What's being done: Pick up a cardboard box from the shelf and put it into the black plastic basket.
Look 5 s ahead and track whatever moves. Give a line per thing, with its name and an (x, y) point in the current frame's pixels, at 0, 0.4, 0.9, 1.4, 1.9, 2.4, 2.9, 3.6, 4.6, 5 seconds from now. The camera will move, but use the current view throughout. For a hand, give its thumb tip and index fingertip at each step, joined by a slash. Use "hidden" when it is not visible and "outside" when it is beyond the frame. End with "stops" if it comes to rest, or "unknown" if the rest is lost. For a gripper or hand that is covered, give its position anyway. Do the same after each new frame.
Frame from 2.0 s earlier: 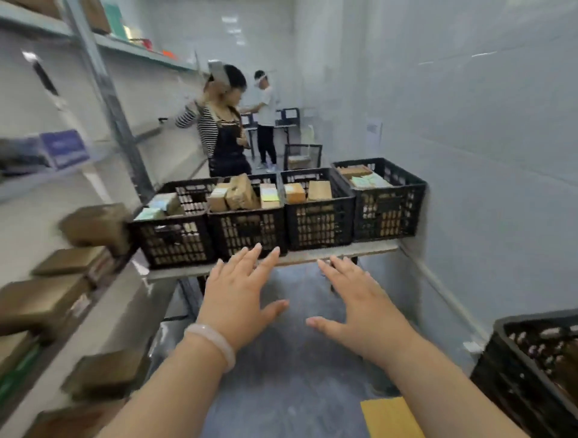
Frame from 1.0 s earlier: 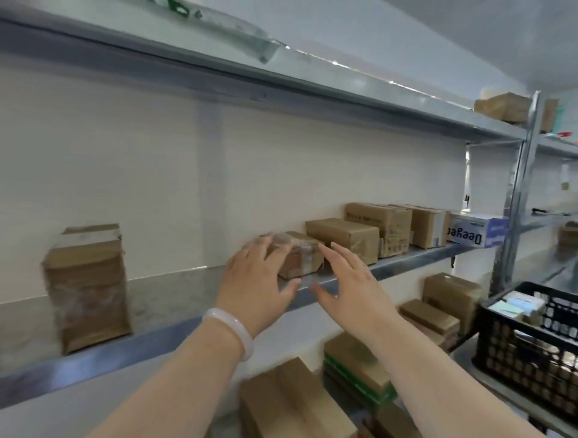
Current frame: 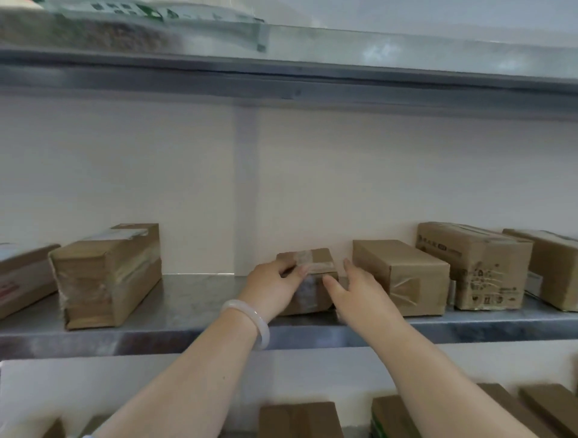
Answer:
small flat cardboard box with clear tape: (306, 281) (283, 259) (269, 254) (264, 281) (250, 281) (250, 281) (250, 281) (250, 281) (250, 281) hidden
plain cardboard box with blue note: (403, 275) (403, 275) (403, 275) (403, 275) (403, 275) (405, 276) (393, 266) (383, 238) (457, 256) outside
left hand: (305, 264)/(301, 264) (270, 235)/(272, 262) (248, 244)/(235, 231) (252, 267)/(249, 254) (334, 256)/(327, 228) (406, 281)/(397, 253) (396, 236)/(372, 242) (357, 250)/(365, 234) (453, 287)/(408, 228) outside
right hand: (325, 274)/(340, 263) (280, 260)/(288, 230) (273, 264)/(288, 239) (261, 269)/(278, 256) (365, 222)/(369, 196) (435, 263)/(450, 243) (408, 265)/(398, 237) (399, 254)/(404, 224) (478, 304)/(502, 254) outside

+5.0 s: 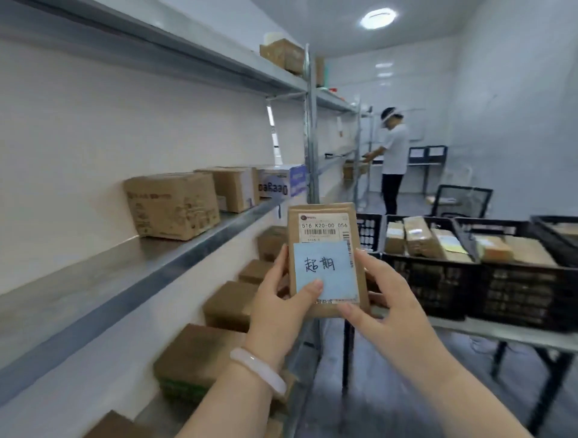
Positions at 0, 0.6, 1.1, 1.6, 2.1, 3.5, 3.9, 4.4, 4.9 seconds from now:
plain cardboard box with blue note: (325, 259) outside hidden hidden hidden hidden hidden hidden hidden
left hand: (321, 284)/(290, 242) outside unknown

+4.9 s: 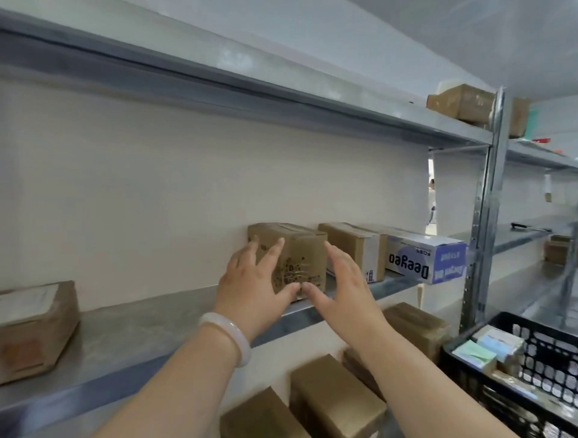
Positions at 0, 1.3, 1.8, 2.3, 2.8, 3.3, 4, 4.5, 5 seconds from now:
cardboard box with black printed drawings: (291, 258) (258, 237) (259, 236) (254, 250) (230, 273) stops
white-taped cardboard box with blue note: (356, 250) (356, 250) (356, 250) (356, 250) (356, 250) (356, 250) (360, 249) (348, 234) (344, 227)
left hand: (297, 279)/(280, 232) (269, 239)/(238, 230) (279, 244)/(245, 224) (255, 238)/(248, 241) (231, 243)/(215, 235) (344, 228)/(328, 204) (363, 235)/(348, 232) (354, 241)/(321, 236) (352, 255)/(314, 225)
right hand: (302, 282)/(325, 238) (305, 243)/(310, 225) (289, 255)/(293, 219) (285, 254)/(291, 227) (249, 251)/(251, 231) (353, 219)/(361, 192) (367, 255)/(370, 232) (371, 244)/(375, 220) (372, 254)/(377, 223)

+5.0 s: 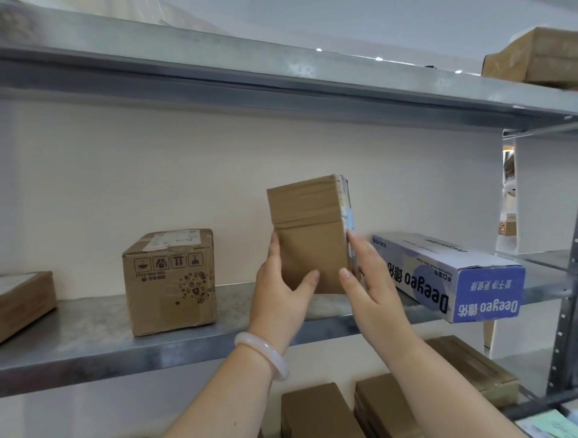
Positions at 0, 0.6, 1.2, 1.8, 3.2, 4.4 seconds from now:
white-taped cardboard box with blue note: (312, 235) (339, 264) outside hidden hidden hidden
left hand: (319, 271)/(277, 230) (345, 303)/(315, 250) outside unknown
right hand: (340, 272)/(347, 231) (387, 292)/(400, 254) unknown

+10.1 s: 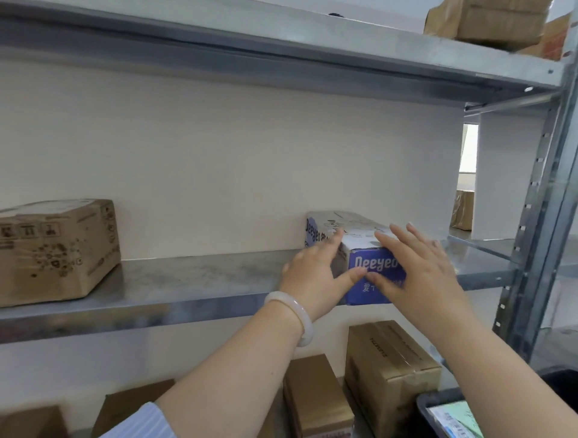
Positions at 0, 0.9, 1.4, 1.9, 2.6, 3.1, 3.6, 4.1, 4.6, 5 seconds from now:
blue and white Deeyeo box: (357, 254) hidden hidden hidden hidden hidden hidden hidden hidden outside
left hand: (363, 264)/(340, 224) outside outside outside outside outside outside outside outside unknown
right hand: (367, 274)/(376, 233) outside outside outside outside outside outside outside outside unknown

